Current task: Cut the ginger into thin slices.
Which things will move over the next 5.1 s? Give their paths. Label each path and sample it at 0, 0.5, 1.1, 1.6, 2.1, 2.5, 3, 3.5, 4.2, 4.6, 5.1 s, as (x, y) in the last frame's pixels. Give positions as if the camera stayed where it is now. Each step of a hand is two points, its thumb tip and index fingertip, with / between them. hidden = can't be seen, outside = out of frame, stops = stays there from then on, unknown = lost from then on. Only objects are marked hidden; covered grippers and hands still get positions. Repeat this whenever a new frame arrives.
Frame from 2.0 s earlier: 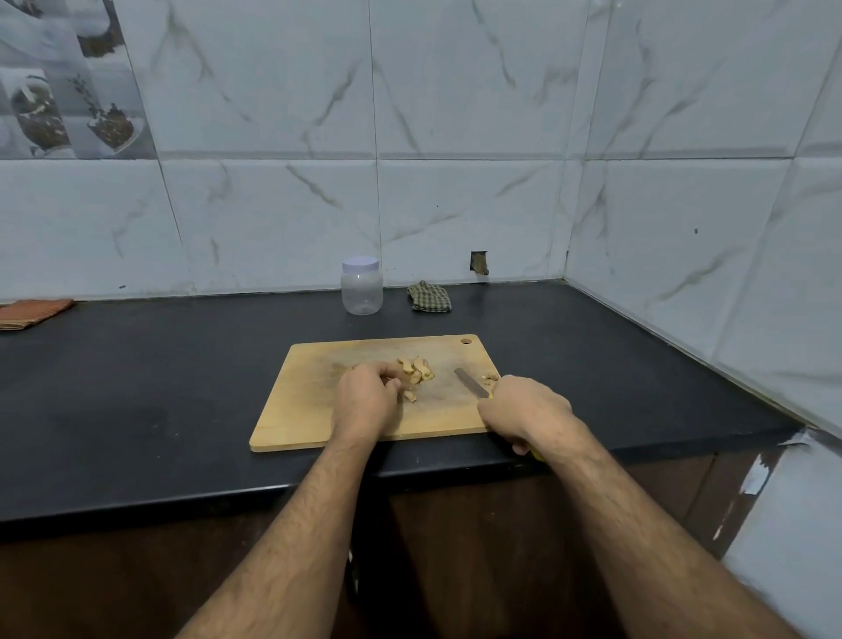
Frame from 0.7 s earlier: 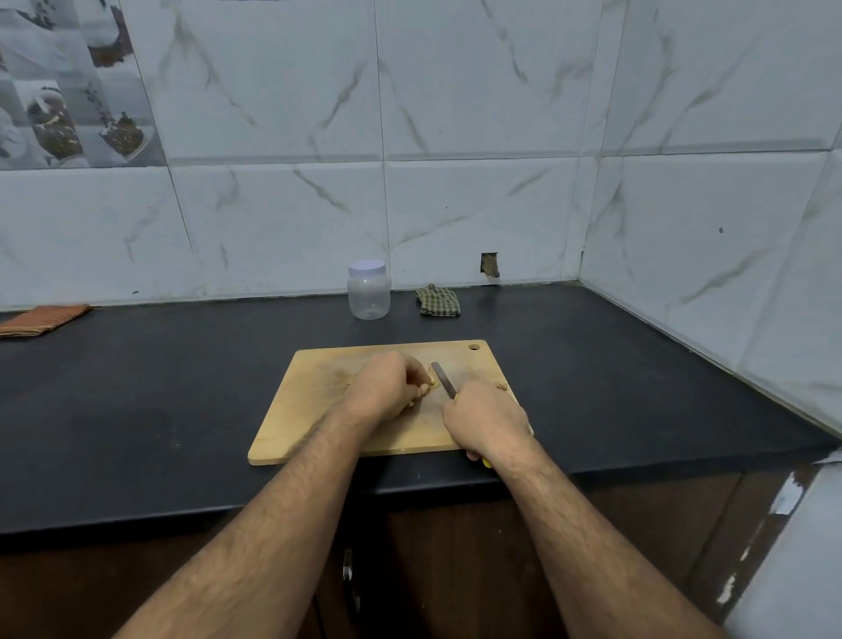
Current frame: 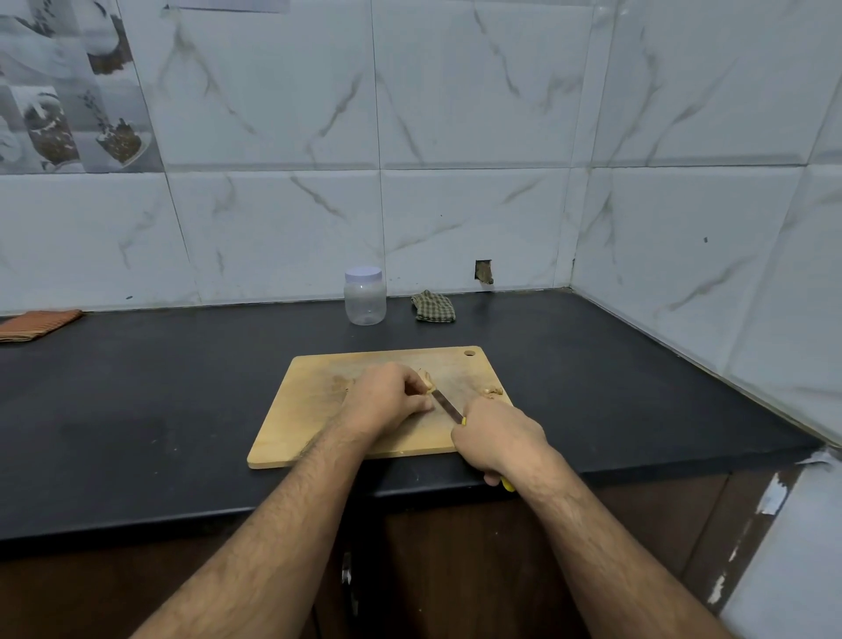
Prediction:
yellow-handled knife: (462, 420) (458, 422) (447, 419) (441, 417) (431, 415) (433, 421) (440, 428) (434, 423) (428, 418) (441, 434) (437, 421)
left hand: (430, 401)/(426, 396) (429, 406)/(428, 402) (421, 401)/(421, 399) stops
right hand: (466, 427)/(464, 439) (464, 428)/(461, 442) (455, 430)/(447, 440) (448, 425)/(444, 435) (448, 441)/(444, 447) (444, 447)/(442, 458) (451, 449)/(452, 461) (443, 435)/(439, 446) (441, 439)/(437, 447) (455, 459)/(455, 462) (445, 436)/(441, 444)

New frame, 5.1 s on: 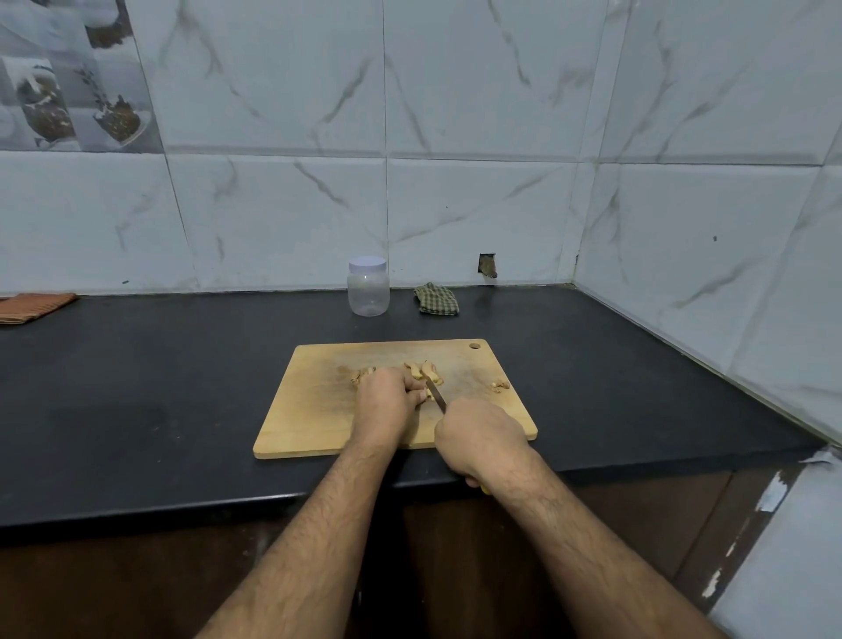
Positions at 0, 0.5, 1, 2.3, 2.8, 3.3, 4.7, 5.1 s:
yellow-handled knife: (446, 414) (444, 415) (442, 413) (446, 422) (448, 422) (469, 416) stops
right hand: (454, 429)/(450, 437) (450, 426)/(446, 437) (449, 428)/(447, 436) (458, 448)/(463, 447) (460, 435)/(452, 445) (475, 421)/(475, 440) (474, 425)/(474, 440) (472, 426)/(468, 442)

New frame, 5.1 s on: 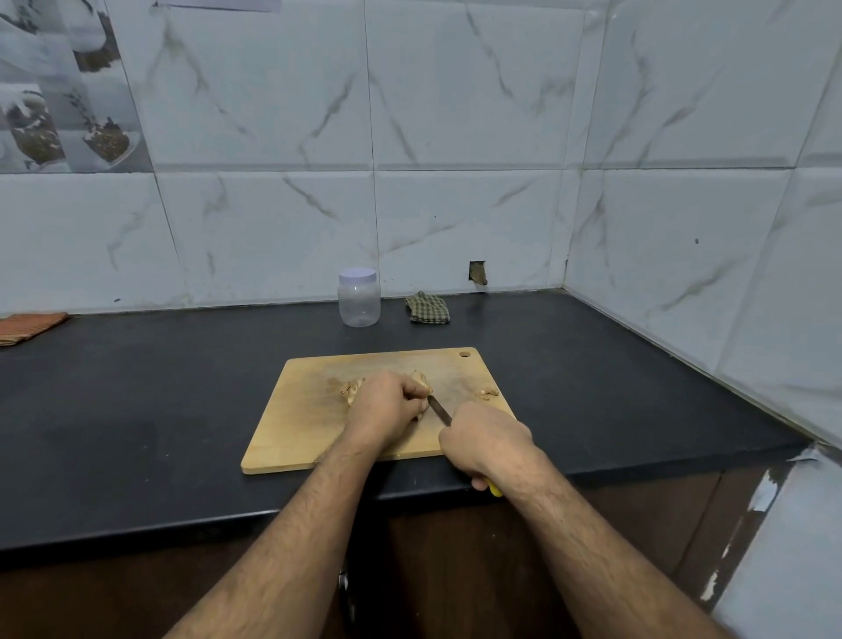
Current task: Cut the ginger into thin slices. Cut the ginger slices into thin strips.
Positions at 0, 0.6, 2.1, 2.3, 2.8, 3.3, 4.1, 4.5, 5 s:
yellow-handled knife: (450, 424) (442, 420) (435, 419) (438, 424) (450, 433) (444, 423) (424, 417) (460, 412) (461, 415)
left hand: (426, 402)/(428, 391) (421, 403)/(423, 402) (420, 401)/(420, 398) (420, 401)/(420, 399) (417, 400)/(418, 401) (384, 381)/(399, 369) (366, 383)/(372, 374) (382, 389)/(382, 380) (427, 410)/(421, 410)
right hand: (459, 435)/(456, 451) (451, 433)/(450, 446) (440, 428)/(444, 436) (451, 438)/(452, 442) (457, 448)/(460, 457) (451, 431)/(452, 443) (431, 424)/(427, 428) (465, 420)/(462, 435) (461, 421)/(463, 435)

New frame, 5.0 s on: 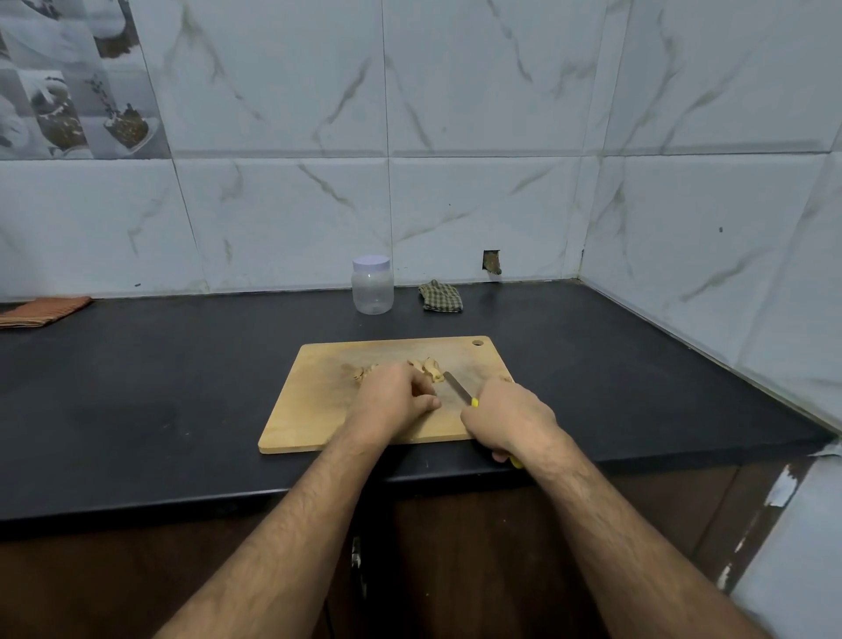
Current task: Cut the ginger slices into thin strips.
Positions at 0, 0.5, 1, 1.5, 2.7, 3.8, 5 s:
yellow-handled knife: (474, 402) (469, 419) (468, 429) (463, 426) (462, 438) stops
right hand: (474, 407)/(476, 422) (481, 431)/(446, 384) (472, 439)/(445, 402) (468, 436)/(442, 395) (473, 450)/(443, 405) stops

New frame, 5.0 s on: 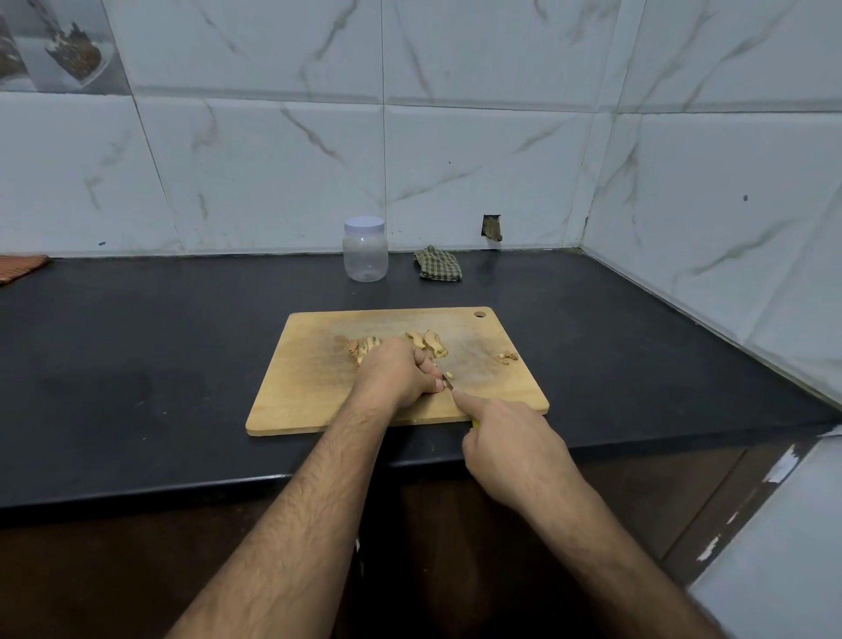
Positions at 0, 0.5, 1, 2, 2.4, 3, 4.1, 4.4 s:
small piece of ginger: (445, 381) (443, 381) (442, 379) (443, 379) (443, 379) (434, 371) (435, 364) (434, 376)
left hand: (444, 384)/(439, 380) (443, 384)/(439, 381) (443, 381)/(437, 379) (441, 384)/(434, 381) (440, 385)/(432, 380) (425, 374)/(424, 375) (424, 356)/(426, 369) (426, 372)/(423, 381)

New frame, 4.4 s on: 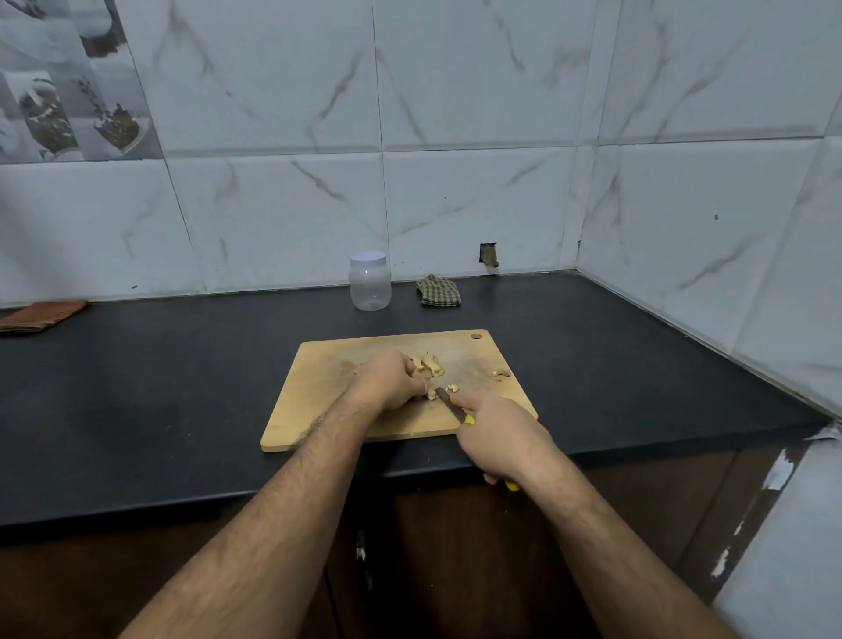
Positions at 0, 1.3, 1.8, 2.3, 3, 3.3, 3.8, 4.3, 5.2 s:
right hand: (474, 427)/(442, 389) (468, 426)/(438, 383) (464, 422)/(434, 382) (462, 424)/(431, 386) (458, 423)/(437, 383) (461, 423)/(436, 384) (467, 433)/(437, 393) (456, 423)/(435, 381) (458, 424)/(438, 384)

